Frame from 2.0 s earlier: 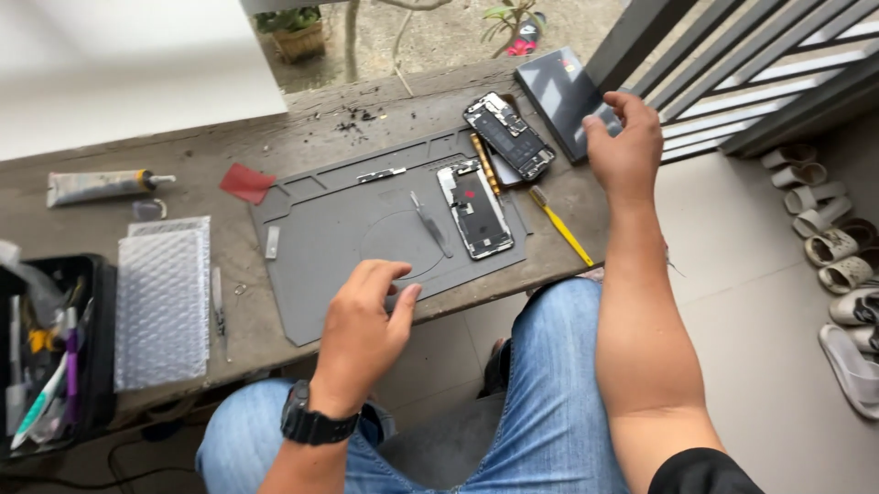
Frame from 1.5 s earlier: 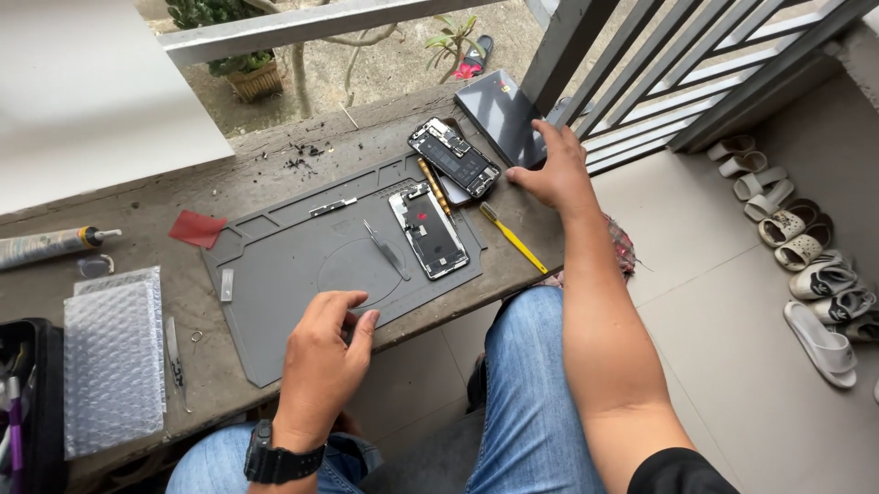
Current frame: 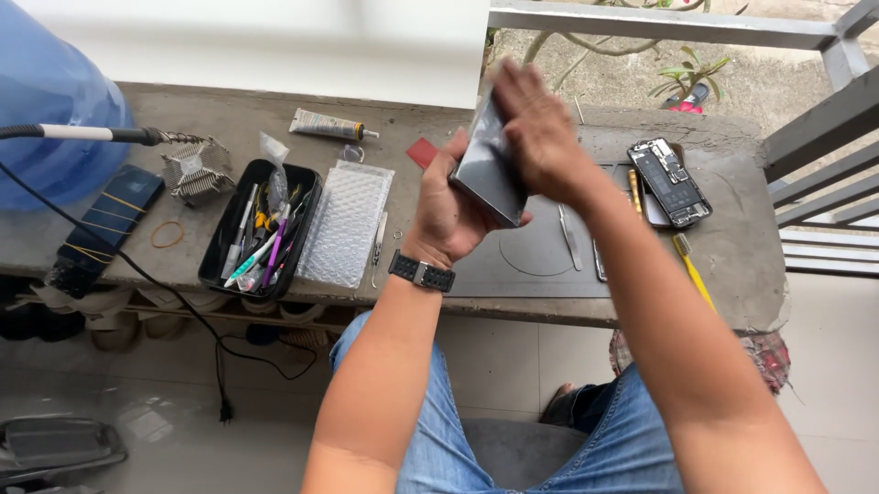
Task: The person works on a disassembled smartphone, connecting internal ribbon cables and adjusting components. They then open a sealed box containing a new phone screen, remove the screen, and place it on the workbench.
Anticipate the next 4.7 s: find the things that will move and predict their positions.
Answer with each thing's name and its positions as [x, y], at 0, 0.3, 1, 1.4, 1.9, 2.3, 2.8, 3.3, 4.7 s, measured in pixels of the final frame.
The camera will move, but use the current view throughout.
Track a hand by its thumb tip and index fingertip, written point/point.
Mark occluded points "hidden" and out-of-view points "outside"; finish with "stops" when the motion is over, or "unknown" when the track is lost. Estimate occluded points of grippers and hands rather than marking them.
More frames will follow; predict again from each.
black shrink-wrapped screen box: [490, 162] [499, 136] [637, 171] [630, 191] [545, 190] [534, 191] [558, 191] [538, 187] [430, 138]
left hand: [462, 131]/[506, 136] [460, 134]/[506, 140] [588, 215]/[634, 193] [608, 226]/[639, 189] [523, 221]/[551, 183] [536, 219]/[544, 183] [542, 208]/[547, 210] [517, 206]/[533, 205] [453, 197]/[413, 132]
right hand: [507, 122]/[499, 69] [533, 105]/[555, 36] [701, 142]/[663, 143] [668, 154]/[654, 166] [634, 148]/[639, 148] [451, 375]/[431, 297] [467, 307]/[421, 277] [462, 302]/[415, 293] [529, 208]/[535, 193]

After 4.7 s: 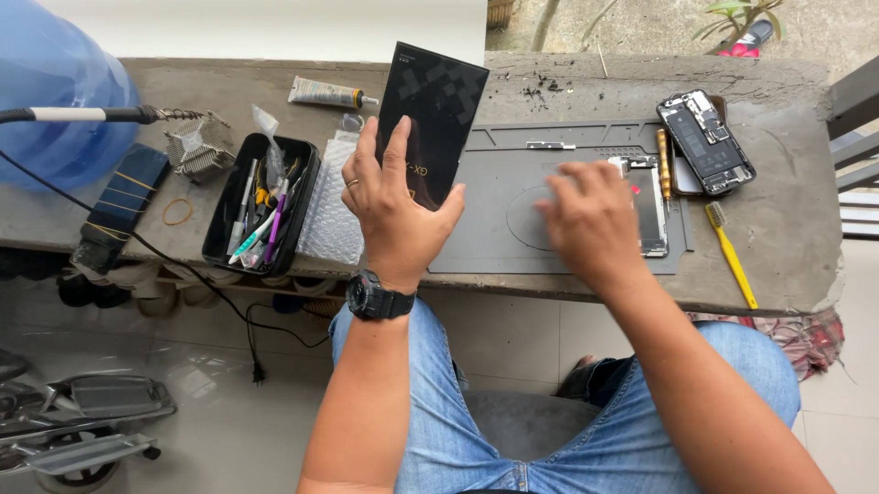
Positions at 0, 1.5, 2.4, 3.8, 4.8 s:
black shrink-wrapped screen box: [426, 126] [434, 138] [440, 144] [504, 162] [501, 180]
small silver phone part: [551, 145] [549, 137] [518, 138] stops
left hand: [455, 191]/[404, 121] [459, 200]/[412, 129] [463, 205]/[418, 132] [517, 218]/[484, 156] [514, 238]/[462, 133]
right hand: [542, 198]/[550, 180] [561, 132]/[554, 140] [536, 128]/[531, 134] [533, 203]/[519, 186] [517, 237]/[515, 211]

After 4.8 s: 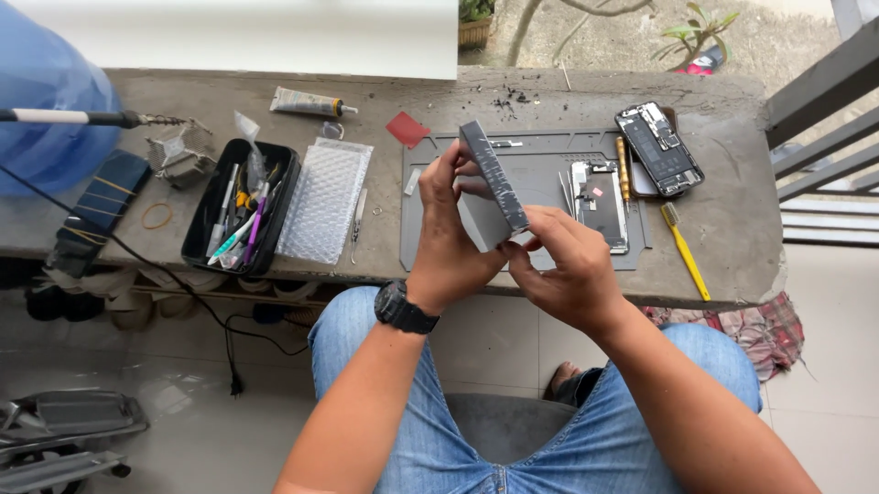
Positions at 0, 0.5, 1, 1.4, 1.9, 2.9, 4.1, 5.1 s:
black shrink-wrapped screen box: [490, 185] [522, 210] [491, 173] [459, 171] [493, 191] [476, 188] [478, 196] [494, 197]
left hand: [503, 243]/[452, 140] [553, 269]/[496, 166] [506, 203]/[473, 160] [485, 200]/[448, 158] [517, 201]/[452, 152] [502, 222]/[428, 140] [511, 230]/[441, 145] [510, 246]/[443, 149]
right hand: [506, 240]/[504, 214] [553, 225]/[551, 203] [512, 240]/[508, 207] [501, 238]/[485, 225] [528, 211]/[523, 176] [513, 211]/[504, 182] [512, 206]/[505, 189] [544, 171]/[544, 161]

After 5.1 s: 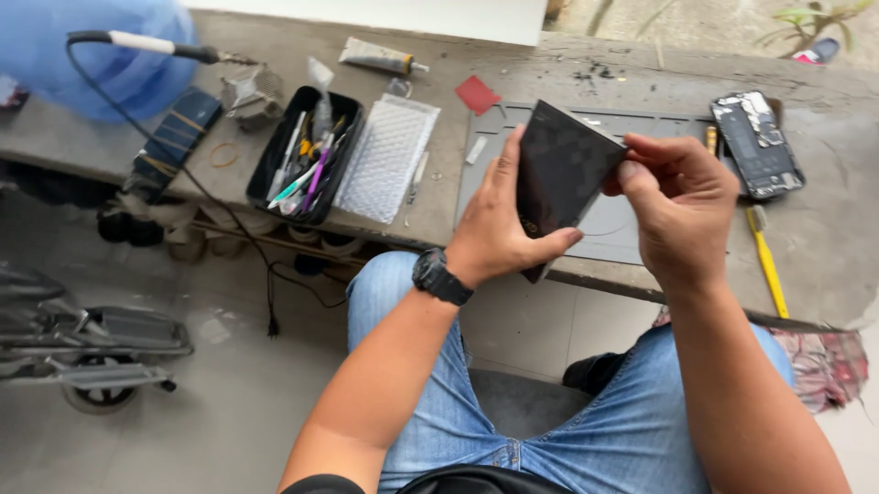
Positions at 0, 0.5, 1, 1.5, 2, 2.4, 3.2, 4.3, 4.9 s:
black shrink-wrapped screen box: [564, 181] [561, 180] [561, 189] [512, 153] [514, 161] [515, 164] [513, 165] [494, 192] [508, 188]
purple craft knife: [317, 173] [317, 173] [317, 173] [317, 173] [317, 173] [317, 173] [317, 173] [324, 152] [377, 151]
left hand: [573, 237]/[517, 124] [577, 236]/[512, 125] [550, 205]/[549, 151] [525, 176]/[478, 111] [523, 170]/[474, 122] [516, 171]/[465, 108] [516, 170]/[474, 107] [328, 161]/[326, 192] [373, 172]/[370, 183]
right hand: [625, 160]/[628, 148] [624, 161]/[628, 146] [595, 166]/[617, 117] [532, 221]/[531, 152] [533, 215]/[530, 158] [527, 220]/[528, 162] [524, 219]/[529, 161] [509, 231]/[512, 184] [525, 253]/[521, 195]

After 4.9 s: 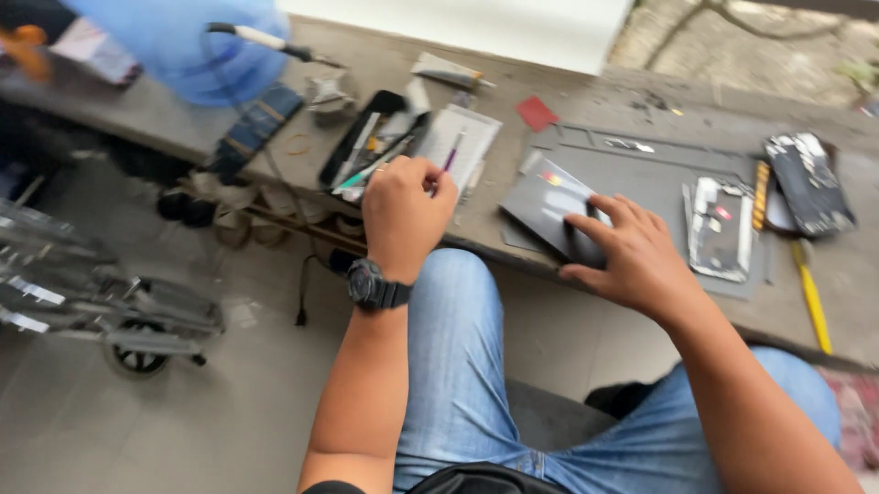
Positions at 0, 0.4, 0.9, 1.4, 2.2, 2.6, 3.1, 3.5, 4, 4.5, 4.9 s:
black shrink-wrapped screen box: [560, 210] [573, 198] [618, 207] [611, 211] [620, 222] [627, 223] [628, 222] [619, 210] [625, 221] [632, 240] [631, 237]
purple craft knife: [449, 161] [669, 220] [745, 231] [664, 236] [657, 231] [655, 236] [655, 232] [661, 231] [662, 242] [660, 257] [656, 254]
left hand: [438, 181]/[433, 190] [647, 232]/[641, 228] [598, 259]/[615, 177] [620, 156]/[612, 181] [635, 181]/[586, 178] [649, 180]/[593, 174] [652, 180]/[592, 169] [643, 183]/[568, 150] [646, 189]/[587, 158] [667, 199]/[608, 176] [664, 196]/[615, 179]
right hand: [569, 275]/[570, 219] [670, 212]/[652, 204] [758, 208]/[746, 184] [667, 240]/[656, 227] [660, 233]/[650, 220] [656, 236]/[645, 229] [656, 233]/[648, 223] [660, 233]/[651, 224] [662, 239]/[652, 234] [658, 258]/[653, 257] [653, 257]/[651, 257]

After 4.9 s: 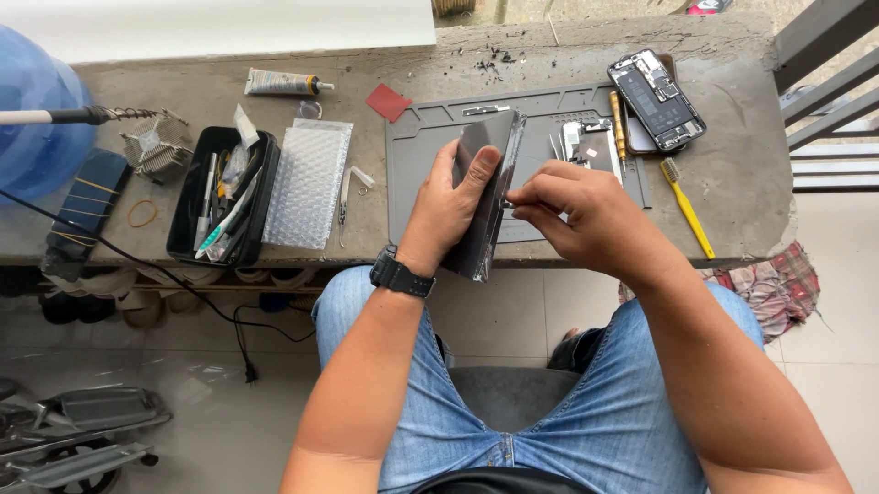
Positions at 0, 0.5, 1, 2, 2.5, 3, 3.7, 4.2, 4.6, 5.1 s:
black shrink-wrapped screen box: [486, 195] [488, 194] [478, 185] [471, 180] [492, 197] [478, 187] [475, 175] [497, 187] [478, 186] [413, 155]
purple craft knife: [512, 204] [515, 206] [514, 195] [517, 196] [547, 209] [577, 186] [561, 195] [557, 212] [540, 215] [570, 188]
left hand: [501, 144]/[470, 136] [504, 147]/[468, 137] [491, 140]/[439, 122] [491, 152]/[420, 111] [511, 158]/[457, 119] [490, 141]/[446, 114] [509, 157]/[413, 95] [516, 171]/[458, 108] [485, 167]/[508, 157] [386, 127]/[446, 131]
right hand: [519, 206]/[516, 206] [517, 205]/[515, 208] [516, 203]/[511, 197] [518, 204]/[516, 199] [526, 217]/[525, 215] [519, 187]/[511, 175] [522, 194]/[511, 187] [519, 194]/[510, 197] [504, 192]/[489, 191] [532, 171]/[517, 168]

